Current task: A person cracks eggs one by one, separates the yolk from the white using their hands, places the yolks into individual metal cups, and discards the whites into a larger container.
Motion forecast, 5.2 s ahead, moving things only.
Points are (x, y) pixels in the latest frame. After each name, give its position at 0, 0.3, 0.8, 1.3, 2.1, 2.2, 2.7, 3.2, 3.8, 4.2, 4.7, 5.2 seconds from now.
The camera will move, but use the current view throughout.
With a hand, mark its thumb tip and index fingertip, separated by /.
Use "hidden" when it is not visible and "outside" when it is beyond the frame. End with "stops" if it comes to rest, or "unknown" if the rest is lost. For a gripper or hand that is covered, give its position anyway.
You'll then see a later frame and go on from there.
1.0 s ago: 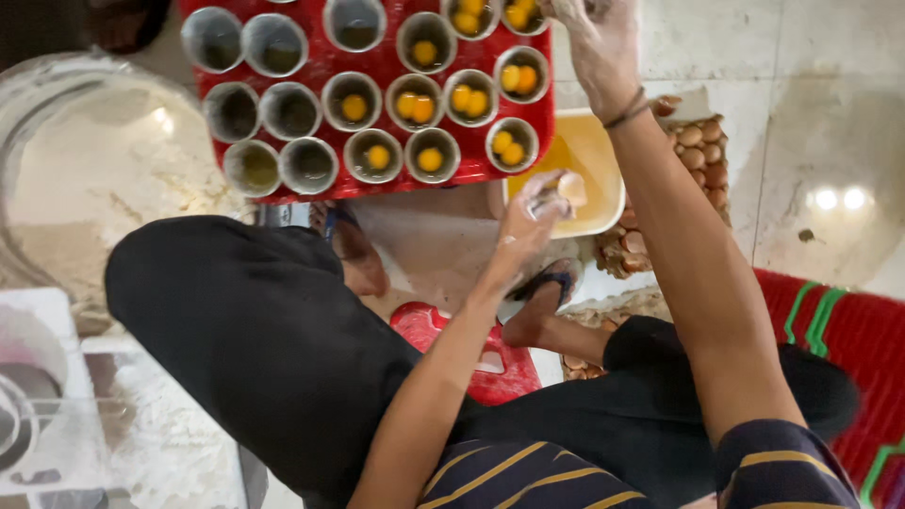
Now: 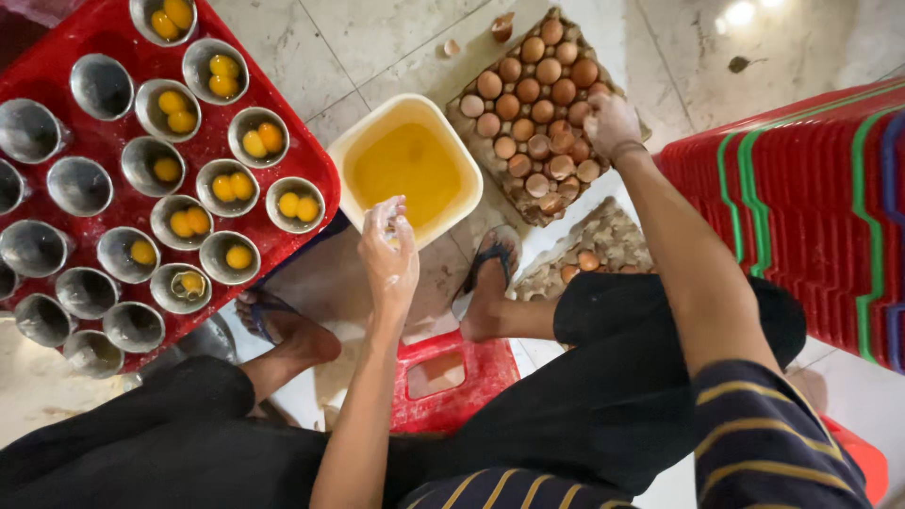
brown egg: (598, 95) (582, 112) (469, 194) (470, 195) (424, 226) (425, 222) (425, 212) (430, 204) (441, 190) (435, 198) (426, 199) (239, 211)
eggshell half: hidden hidden hidden hidden hidden hidden hidden hidden (393, 204) (379, 216) (381, 232) (382, 243)
left hand: (399, 219)/(402, 200) (387, 215)/(389, 198) (391, 223)/(394, 203) (394, 235)/(396, 212) (417, 242)/(401, 205) (421, 236)/(405, 205) (427, 228)/(409, 199) (426, 219)/(418, 178) (383, 223)/(384, 176) (370, 231)/(355, 188) (393, 237)/(369, 192) (383, 247)/(369, 230)
right hand: (586, 114)/(584, 103) (575, 119)/(584, 99) (472, 200)/(466, 171) (475, 208)/(463, 179) (428, 248)/(410, 205) (430, 241)/(410, 204) (438, 232)/(415, 198) (439, 225)/(418, 189) (444, 216)/(441, 166) (440, 224)/(440, 173) (436, 226)/(437, 172) (244, 241)/(235, 184)

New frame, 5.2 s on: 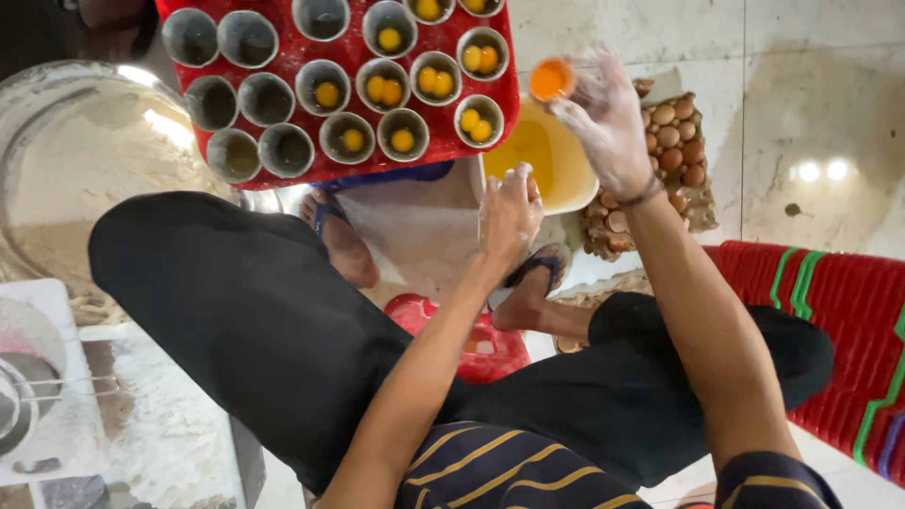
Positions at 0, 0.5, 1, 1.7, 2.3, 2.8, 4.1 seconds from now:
brown egg: (552, 79) (384, 19) outside (683, 167) hidden hidden hidden
brown egg: (694, 174) (694, 174) (694, 174) (698, 178) (701, 182) (614, 185) (633, 171)
eggshell half: (532, 188) (515, 186) (532, 149) hidden hidden hidden hidden
left hand: (528, 192)/(529, 172) (520, 198)/(513, 183) (533, 163)/(522, 140) (629, 174)/(635, 129) (524, 183)/(535, 163) (540, 190)/(552, 168) (620, 185)/(628, 154)
right hand: (548, 102)/(559, 59) (395, 41)/(382, 4) outside (681, 184)/(697, 162) (693, 186)/(711, 179) (598, 197)/(612, 171) (621, 183)/(641, 145)

